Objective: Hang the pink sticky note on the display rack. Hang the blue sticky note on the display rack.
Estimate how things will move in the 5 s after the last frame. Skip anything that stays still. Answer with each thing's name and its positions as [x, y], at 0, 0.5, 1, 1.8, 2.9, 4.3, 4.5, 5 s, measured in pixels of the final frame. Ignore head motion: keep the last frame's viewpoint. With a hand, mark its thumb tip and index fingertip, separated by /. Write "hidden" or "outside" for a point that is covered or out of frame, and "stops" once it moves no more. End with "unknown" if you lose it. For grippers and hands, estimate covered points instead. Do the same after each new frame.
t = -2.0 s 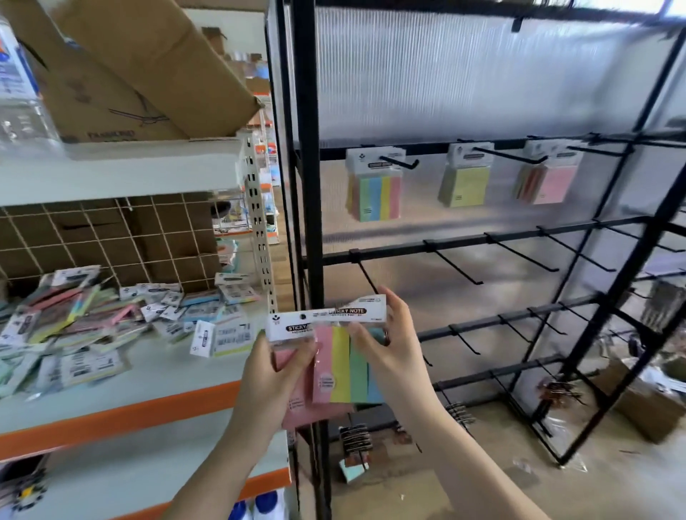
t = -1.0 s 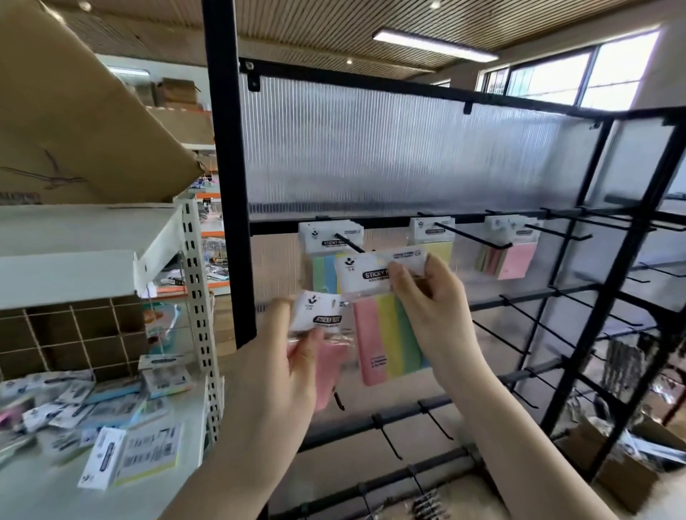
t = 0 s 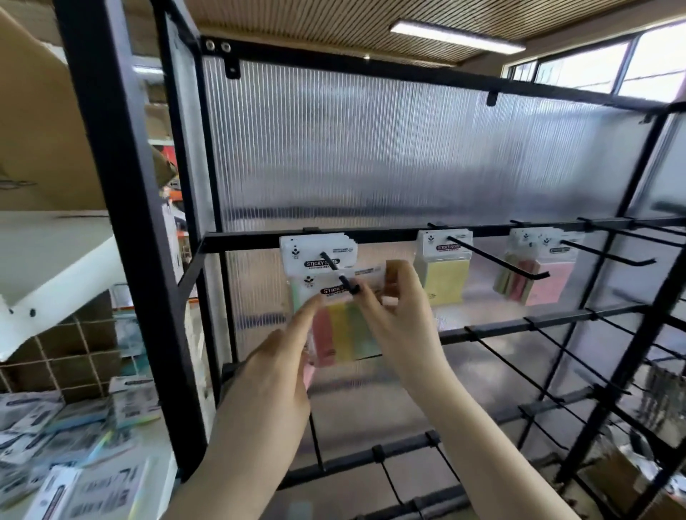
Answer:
pink-yellow-green-blue striped sticky note pack: [345, 319] [325, 297] [306, 297] stops
pink sticky note pack: [309, 370] [311, 349] [400, 403] [639, 372] [615, 288] [551, 268] [551, 268] hidden
left hand: [314, 355]/[320, 278] [302, 346]/[301, 279] [401, 359]/[373, 321] [650, 323]/[639, 321] [612, 258]/[584, 253] [456, 358]/[446, 357] [408, 395]/[397, 387] outside
right hand: [347, 279]/[365, 283] [331, 283]/[353, 272] [433, 324]/[417, 343] [649, 322]/[649, 338] [622, 262]/[622, 258] [479, 341]/[474, 344] [430, 385]/[426, 388] outside

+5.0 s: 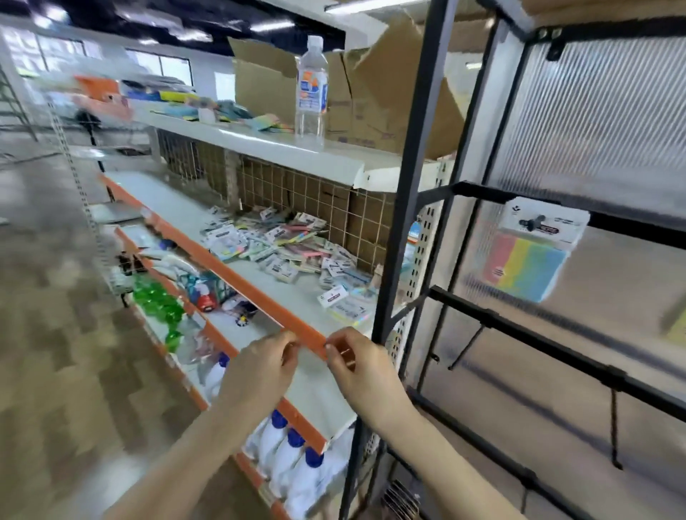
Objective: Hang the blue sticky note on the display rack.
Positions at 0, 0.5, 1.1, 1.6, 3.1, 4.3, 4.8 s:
blue sticky note pack: [282, 270] [282, 270] [282, 270] [282, 270] [307, 276] [304, 284] [298, 282]
green-pink-blue-yellow striped sticky note pack: [345, 306] [345, 306] [345, 306] [345, 306] [345, 306] [330, 296] [309, 284]
left hand: [294, 345]/[301, 342] [229, 329]/[242, 322] [236, 277]/[241, 279] [260, 268]/[264, 262] [296, 262]/[296, 261] [295, 264]/[303, 269] [284, 263]/[297, 262]
right hand: [327, 342]/[325, 346] [266, 312]/[264, 316] [277, 268]/[277, 268] [275, 275]/[284, 270] [312, 280]/[318, 274] [346, 284]/[341, 274] [322, 259]/[323, 258]

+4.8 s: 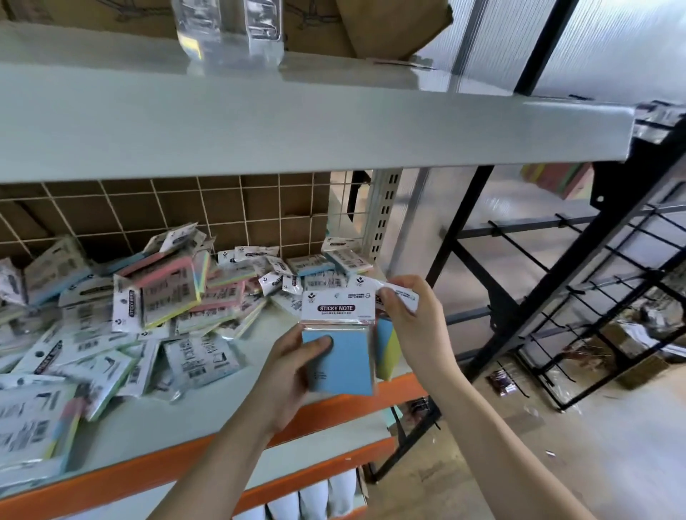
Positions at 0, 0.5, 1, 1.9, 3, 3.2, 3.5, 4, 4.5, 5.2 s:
blue sticky note pack: [339, 345] [409, 338] [620, 344] [657, 251] outside outside outside [680, 228] [613, 220] [655, 233]
green-pink-blue-yellow striped sticky note pack: [389, 335] [480, 333] outside outside outside outside outside outside [657, 165] [590, 164]
left hand: [331, 344]/[338, 323] [414, 330]/[414, 322] outside/[642, 327] outside outside outside outside outside [641, 172]/[632, 198] outside/[652, 216]
right hand: [385, 288]/[386, 286] [490, 297]/[483, 295] outside outside outside outside outside outside [682, 147]/outside [635, 182]/[632, 187]

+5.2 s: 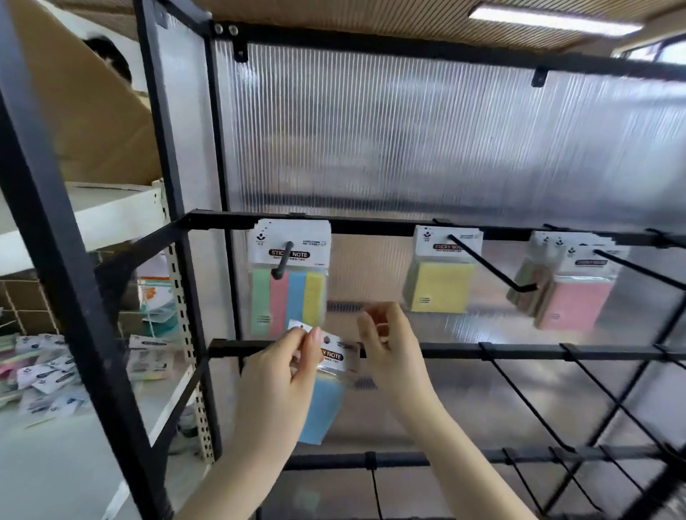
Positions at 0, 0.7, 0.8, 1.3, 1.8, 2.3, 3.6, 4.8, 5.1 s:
blue sticky note pack: [322, 388] [591, 419] [638, 421] outside outside outside [675, 276] hidden hidden
left hand: [318, 334]/[318, 362] [603, 372]/[585, 363] [651, 375]/[625, 352] outside outside outside [594, 405]/[592, 408] outside outside
right hand: [360, 313]/[361, 319] [594, 369]/[593, 375] [642, 372]/[641, 377] outside outside outside [615, 371]/[604, 373] outside outside

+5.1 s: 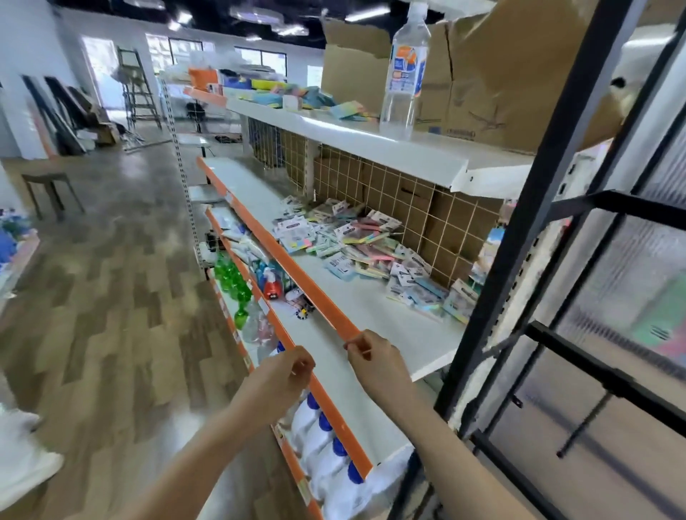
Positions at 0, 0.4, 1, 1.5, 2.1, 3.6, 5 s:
green-pink-blue-yellow striped sticky note pack: [295, 236] [295, 236] [295, 236] [295, 236] [295, 236] [359, 271] [347, 289]
blue sticky note pack, divided into strips: [341, 267] [341, 267] [341, 267] [341, 267] [341, 267] [390, 281] [393, 319]
left hand: [304, 366]/[313, 366] [290, 317]/[297, 314] [288, 256]/[294, 258] [299, 250]/[300, 235] [297, 256]/[302, 243] [352, 272]/[363, 266] [356, 274]/[359, 276]
right hand: [352, 343]/[344, 348] [328, 298]/[324, 299] [319, 263]/[320, 259] [324, 264]/[343, 255] [330, 284]/[340, 270] [380, 285]/[398, 281] [383, 318]/[398, 306]

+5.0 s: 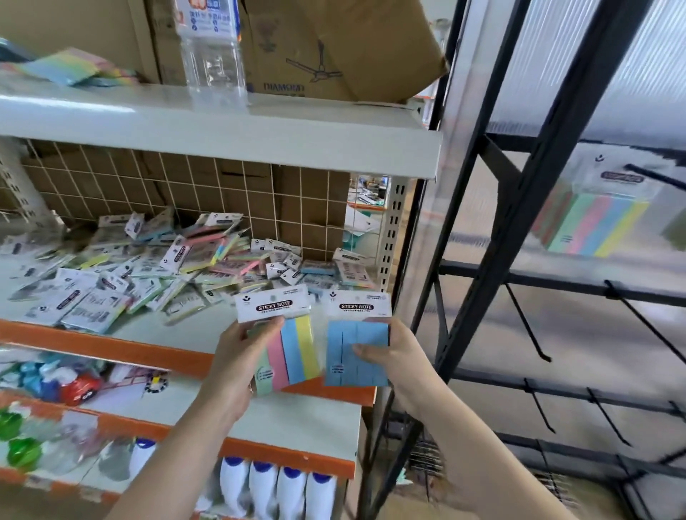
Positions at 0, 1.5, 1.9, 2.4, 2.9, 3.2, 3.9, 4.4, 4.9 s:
green-pink-blue-yellow striped sticky note pack: [281, 341] [642, 324] [664, 277] [637, 239] [602, 216] [576, 214] [576, 214] [576, 214] hidden
blue sticky note pack, divided into strips: [356, 340] outside outside outside [662, 273] [639, 269] outside outside outside
left hand: [283, 317]/[283, 316] outside/[658, 313] outside outside/[648, 215] [631, 185]/[594, 169] [587, 191]/[562, 183] outside outside outside
right hand: [351, 347]/[358, 323] outside outside outside [685, 189]/outside [663, 193]/[675, 207] outside outside outside

